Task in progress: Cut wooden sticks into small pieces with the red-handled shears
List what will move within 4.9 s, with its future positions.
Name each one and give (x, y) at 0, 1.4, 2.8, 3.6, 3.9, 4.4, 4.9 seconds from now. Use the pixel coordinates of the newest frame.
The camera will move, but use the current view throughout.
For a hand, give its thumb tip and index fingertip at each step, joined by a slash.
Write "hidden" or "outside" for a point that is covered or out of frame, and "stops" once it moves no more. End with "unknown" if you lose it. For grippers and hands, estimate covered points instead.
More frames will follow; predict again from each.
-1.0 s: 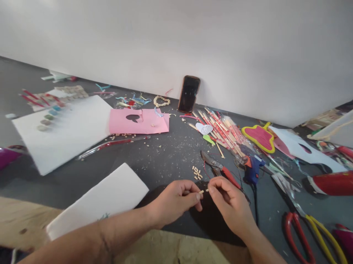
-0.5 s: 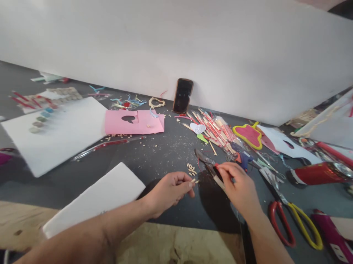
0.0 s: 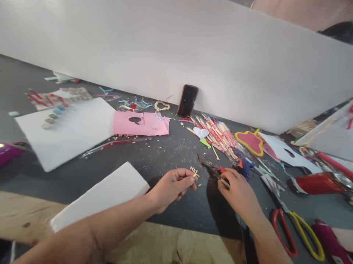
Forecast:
red-handled shears: (215, 172) (207, 178) (209, 183) stops
thin wooden stick: (194, 175) (185, 162) (188, 170) stops
left hand: (196, 176)/(194, 182) (187, 162)/(186, 169) (189, 173)/(189, 182) (189, 171)/(188, 181) (189, 173)/(187, 186) (190, 172)/(187, 184) (189, 171)/(189, 180)
right hand: (221, 179)/(221, 178) (223, 195)/(208, 183) (214, 192)/(211, 175) (220, 192)/(211, 169) (221, 193)/(211, 170) (221, 193)/(210, 170) (220, 192)/(211, 176)

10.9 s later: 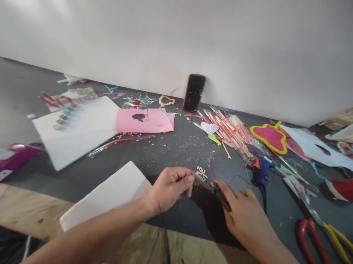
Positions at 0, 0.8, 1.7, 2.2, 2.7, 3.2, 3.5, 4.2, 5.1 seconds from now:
red-handled shears: (216, 191) (232, 177) stops
thin wooden stick: (193, 175) (194, 172) (187, 165) (201, 186) (201, 188) (202, 188) (202, 188) (195, 186) (191, 180)
left hand: (197, 176)/(194, 190) (196, 171)/(194, 178) (190, 164)/(196, 168) (203, 186)/(205, 192) (204, 189)/(200, 199) (204, 190)/(207, 197) (203, 189)/(205, 199) (202, 189)/(197, 195) (200, 184)/(201, 188)
right hand: (228, 204)/(214, 182) (235, 189)/(237, 171) (215, 162)/(211, 161) (212, 186)/(205, 185) (209, 192)/(206, 190) (210, 189)/(208, 192) (209, 189)/(206, 191) (209, 191)/(207, 193) (210, 186)/(208, 191)

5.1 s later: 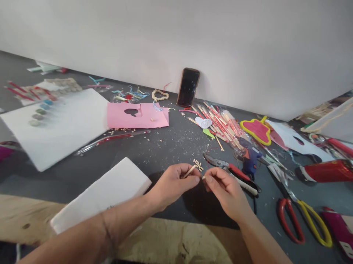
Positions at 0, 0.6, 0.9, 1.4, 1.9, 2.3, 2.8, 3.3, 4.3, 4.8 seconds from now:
thin wooden stick: (190, 172) (198, 176) (199, 178) (199, 178) (198, 179) (198, 180) (198, 180) (198, 180) (194, 168) (189, 159)
small cut wooden piece: (204, 177) (203, 177) (202, 177) (202, 177) (202, 178) (202, 179) (202, 179) (202, 178) (201, 170) (201, 170)
left hand: (199, 175)/(200, 178) (200, 176)/(203, 178) (201, 177)/(202, 183) (202, 178)/(203, 184) (201, 180)/(203, 186) (201, 180)/(204, 186) (203, 180)/(203, 187) (201, 180)/(202, 187) (195, 169)/(194, 175) (192, 159)/(190, 165)
right hand: (207, 176)/(206, 180) (208, 177)/(205, 179) (205, 178)/(203, 181) (206, 178)/(202, 178) (204, 177)/(202, 181) (204, 176)/(203, 182) (204, 176)/(203, 183) (203, 176)/(203, 182) (207, 173)/(203, 171) (233, 178)/(231, 172)

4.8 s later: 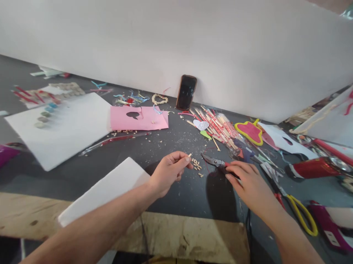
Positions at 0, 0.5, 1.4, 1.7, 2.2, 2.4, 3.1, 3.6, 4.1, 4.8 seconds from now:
red-handled shears: (225, 166) (227, 167) (212, 169) (211, 169) (210, 169) (210, 169) (210, 173) (212, 171) (211, 174) (211, 171)
left hand: (191, 157)/(189, 163) (193, 159)/(191, 165) (189, 153)/(190, 158) (189, 154)/(190, 158) (191, 158)/(191, 164) (191, 158)/(191, 165) (191, 161)/(192, 169) (190, 161)/(191, 169) (190, 163)/(190, 175) (192, 163)/(194, 168)
right hand: (229, 175)/(227, 170) (229, 172)/(231, 171) (224, 183)/(212, 171) (224, 184)/(211, 172) (223, 181)/(213, 172) (223, 181)/(213, 174) (211, 180)/(212, 166) (218, 177)/(214, 163) (217, 181)/(209, 162) (221, 181)/(212, 160)

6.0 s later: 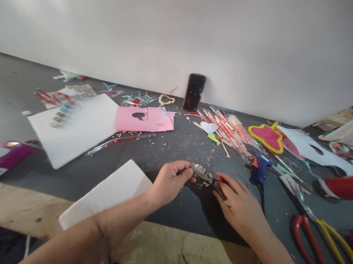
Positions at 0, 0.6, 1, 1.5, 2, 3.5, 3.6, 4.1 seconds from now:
left hand: (193, 168)/(195, 178) (194, 173)/(194, 186) (193, 172)/(194, 183) (195, 171)/(197, 177) (196, 172)/(198, 176) (195, 170)/(195, 181) (194, 170)/(195, 181) (195, 171)/(197, 178)
right hand: (218, 191)/(215, 183) (217, 191)/(216, 175) (225, 192)/(217, 175) (226, 192)/(218, 171) (225, 191)/(218, 171) (221, 190)/(216, 170) (221, 190)/(216, 170) (225, 191)/(219, 172)

